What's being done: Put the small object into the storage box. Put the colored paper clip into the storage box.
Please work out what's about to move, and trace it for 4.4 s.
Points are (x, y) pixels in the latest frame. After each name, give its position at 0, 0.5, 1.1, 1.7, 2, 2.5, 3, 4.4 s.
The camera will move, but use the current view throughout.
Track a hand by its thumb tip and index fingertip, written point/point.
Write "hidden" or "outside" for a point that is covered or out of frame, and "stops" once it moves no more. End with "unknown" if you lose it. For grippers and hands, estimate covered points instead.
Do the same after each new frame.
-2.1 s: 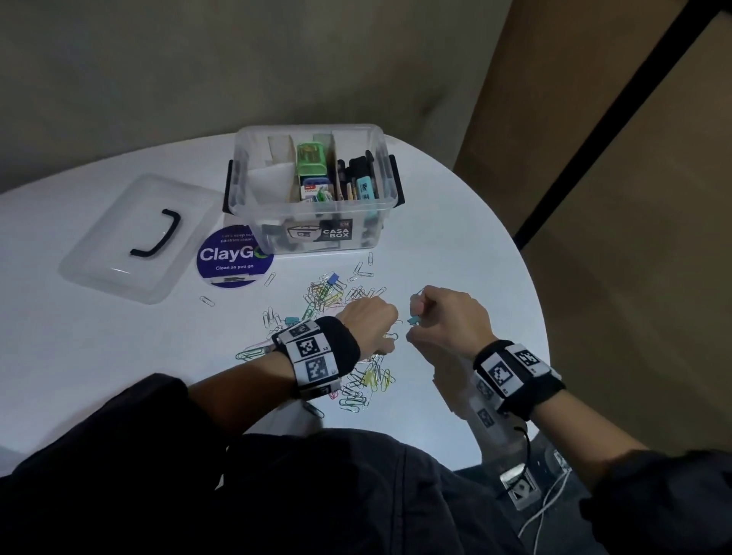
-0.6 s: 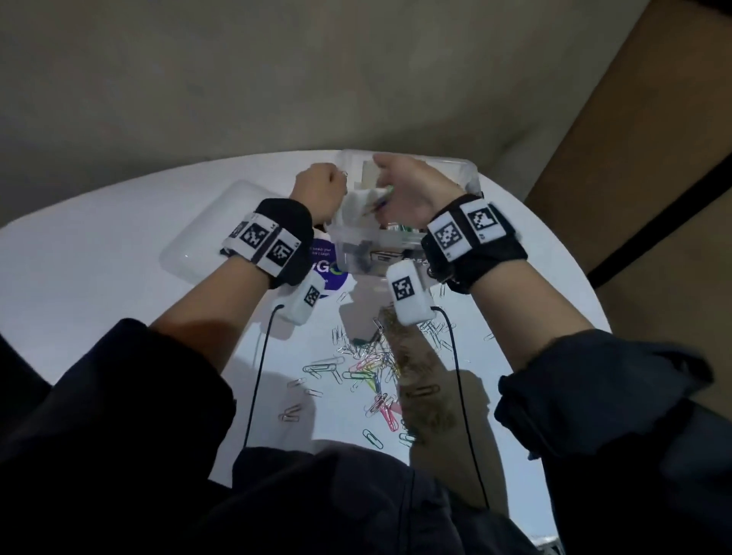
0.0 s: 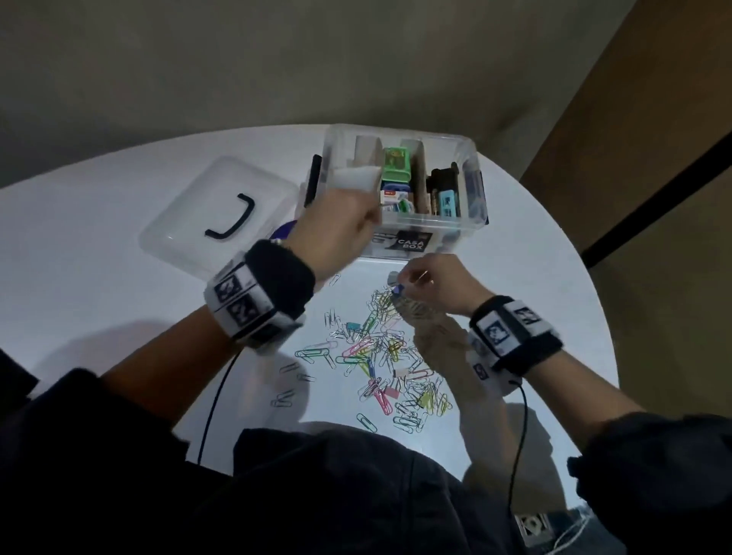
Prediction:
left hand: (367, 217)/(378, 224) (354, 336)/(358, 324) (351, 324)/(361, 314) (339, 321)/(345, 313) (351, 310)/(353, 290) (378, 307)/(383, 303) (383, 323)/(410, 317) (373, 156)/(360, 151)
right hand: (407, 292)/(404, 287) (408, 288)/(410, 288) (404, 379)/(397, 365) (443, 342)/(458, 368) (417, 408)/(422, 385) (449, 342)/(451, 359) (464, 316)/(476, 331) (407, 161)/(392, 162)

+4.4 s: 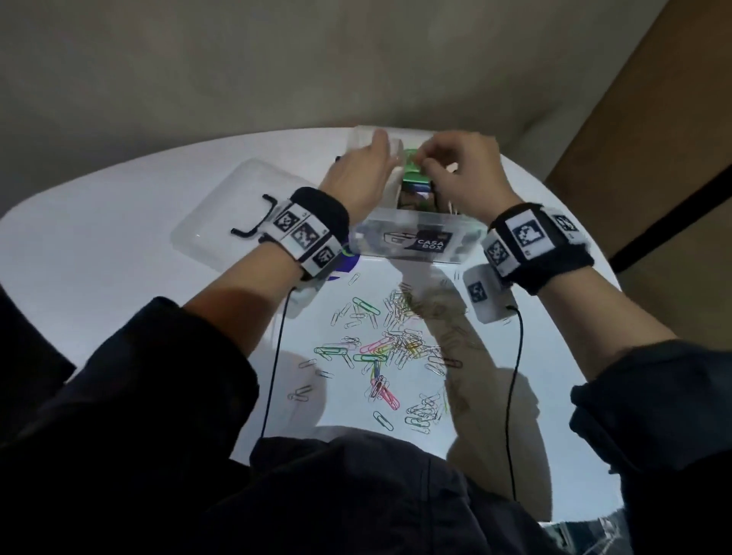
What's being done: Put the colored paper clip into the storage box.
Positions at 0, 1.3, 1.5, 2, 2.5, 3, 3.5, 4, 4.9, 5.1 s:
bunch of colored paper clips: (387, 355) (382, 355) (387, 359) (385, 360) (384, 363) (396, 349) (397, 335) (394, 313) (387, 306) (376, 316)
left hand: (395, 156)/(382, 151) (376, 336)/(367, 292) (345, 381)/(315, 285) (376, 378)/(353, 297) (321, 471)/(316, 380) (395, 411)/(390, 330) (385, 389)/(381, 296) (402, 331)/(394, 301) (387, 312)/(385, 303) (380, 309)/(380, 304)
right hand: (429, 160)/(414, 161) (390, 353)/(393, 306) (420, 393)/(436, 303) (403, 381)/(417, 305) (409, 449)/(372, 416) (436, 410)/(406, 379) (432, 379)/(406, 339) (405, 334)/(394, 319) (414, 299)/(404, 296) (420, 294)/(418, 287)

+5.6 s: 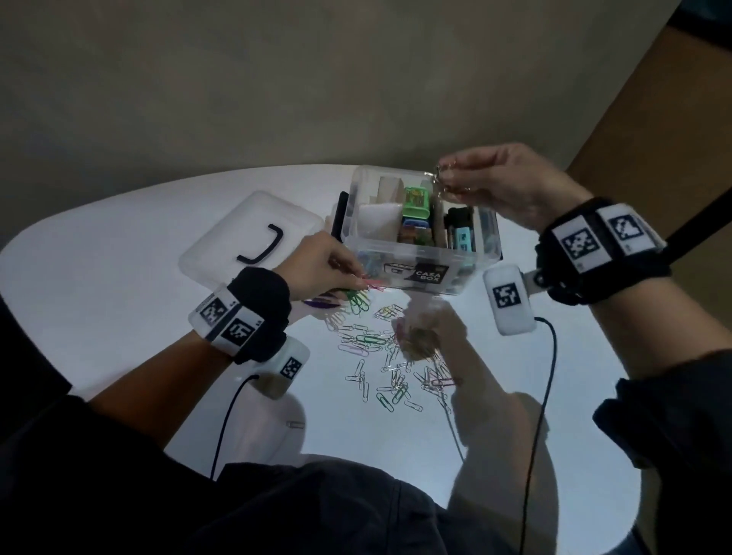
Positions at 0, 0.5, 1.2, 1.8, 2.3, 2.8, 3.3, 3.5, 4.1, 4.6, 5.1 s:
bunch of colored paper clips: (361, 295) (352, 191) hidden hidden hidden hidden hidden hidden hidden hidden hidden
bunch of mixed paper clips: (387, 360) (387, 360) (387, 360) (387, 360) (389, 360) (394, 358) (397, 350) (399, 355) (395, 361) (385, 357) (386, 353)
left hand: (363, 285)/(364, 279) (347, 185)/(347, 179) (385, 187)/(384, 185) (375, 334)/(370, 310) (367, 386)/(361, 367) (331, 424)/(334, 353) (389, 358)/(390, 293) (390, 356)/(396, 310) (397, 401)/(366, 343) (382, 365)/(378, 342) (375, 348)/(369, 347)
right hand: (451, 179)/(440, 170) (375, 172)/(371, 170) (471, 181)/(451, 181) (457, 364)/(453, 350) (412, 379)/(412, 361) (407, 393)/(422, 369) (438, 332)/(431, 310) (439, 352)/(421, 318) (430, 383)/(422, 360) (409, 367)/(394, 349) (407, 362)/(408, 363)

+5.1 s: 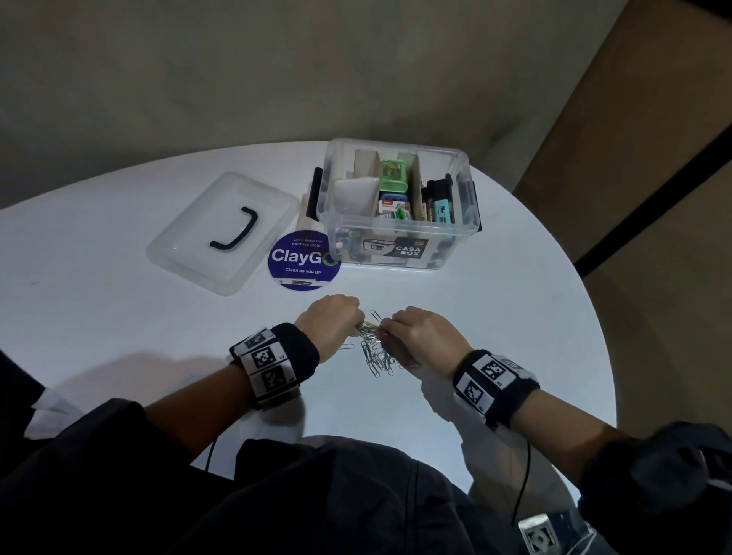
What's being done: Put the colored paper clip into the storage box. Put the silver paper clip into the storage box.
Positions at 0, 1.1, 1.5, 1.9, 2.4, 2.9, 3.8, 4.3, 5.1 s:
bunch of mixed paper clips: (371, 332) (342, 135) (353, 129) hidden hidden hidden hidden hidden hidden
bunch of silver paper clips: hidden (374, 342) (374, 342) (374, 342) (374, 342) (380, 345) (375, 338) (377, 334) (357, 281)
left hand: (358, 327)/(352, 327) (336, 140)/(342, 125) (352, 134)/(347, 147) (359, 166)/(358, 158) (343, 328)/(325, 296) (387, 357)/(376, 292) (377, 370)/(351, 297) (372, 343)/(366, 335) (354, 288)/(347, 288)
right hand: (391, 339)/(393, 340) (365, 140)/(363, 137) (395, 148)/(387, 145) (445, 166)/(436, 161) (424, 384)/(420, 335) (399, 342)/(394, 302) (399, 373)/(410, 305) (379, 345)/(376, 326) (404, 289)/(395, 287)

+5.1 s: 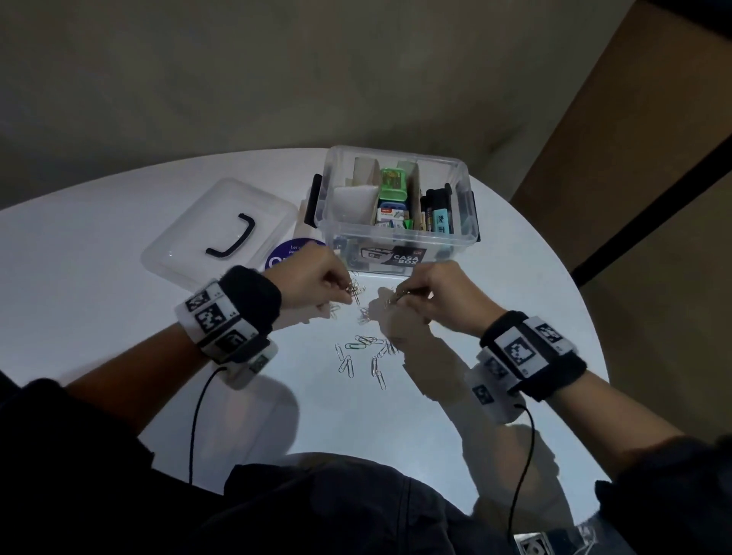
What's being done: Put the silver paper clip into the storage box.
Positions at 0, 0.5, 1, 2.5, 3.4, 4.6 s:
bunch of silver paper clips: (355, 292) (331, 142) (346, 144) hidden hidden hidden
left hand: (351, 299)/(344, 299) (331, 152)/(321, 160) (350, 153)/(341, 160) (354, 437)/(355, 365) (356, 352)/(358, 308) (373, 346)/(367, 302)
right hand: (402, 301)/(393, 299) (363, 148)/(366, 151) (366, 162)/(368, 160) (409, 418)/(391, 384) (401, 387)/(385, 352) (421, 359)/(413, 318)

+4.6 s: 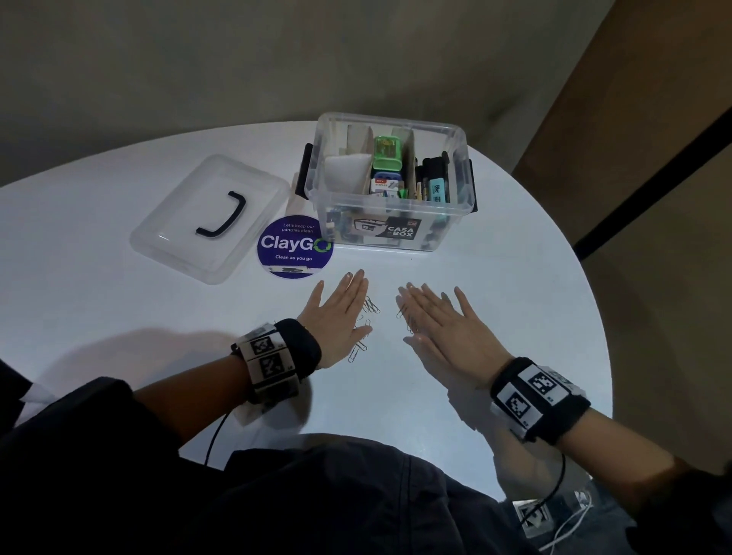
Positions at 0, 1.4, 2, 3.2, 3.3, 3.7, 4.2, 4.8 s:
few silver paper clips: (366, 318) (386, 330) (380, 334) (392, 108) hidden hidden hidden hidden
left hand: (370, 323)/(362, 279) (319, 350)/(348, 346) (344, 312)/(354, 314) (340, 124)/(350, 129) (310, 118)/(326, 118) (324, 283)/(326, 277) (350, 325)/(344, 330) (363, 360)/(353, 329)
right hand: (418, 334)/(410, 294) (428, 337)/(403, 299) (394, 343)/(381, 343) (387, 101)/(386, 91) (359, 116)/(356, 110) (350, 118)/(346, 122) (394, 347)/(404, 341) (382, 356)/(372, 333)

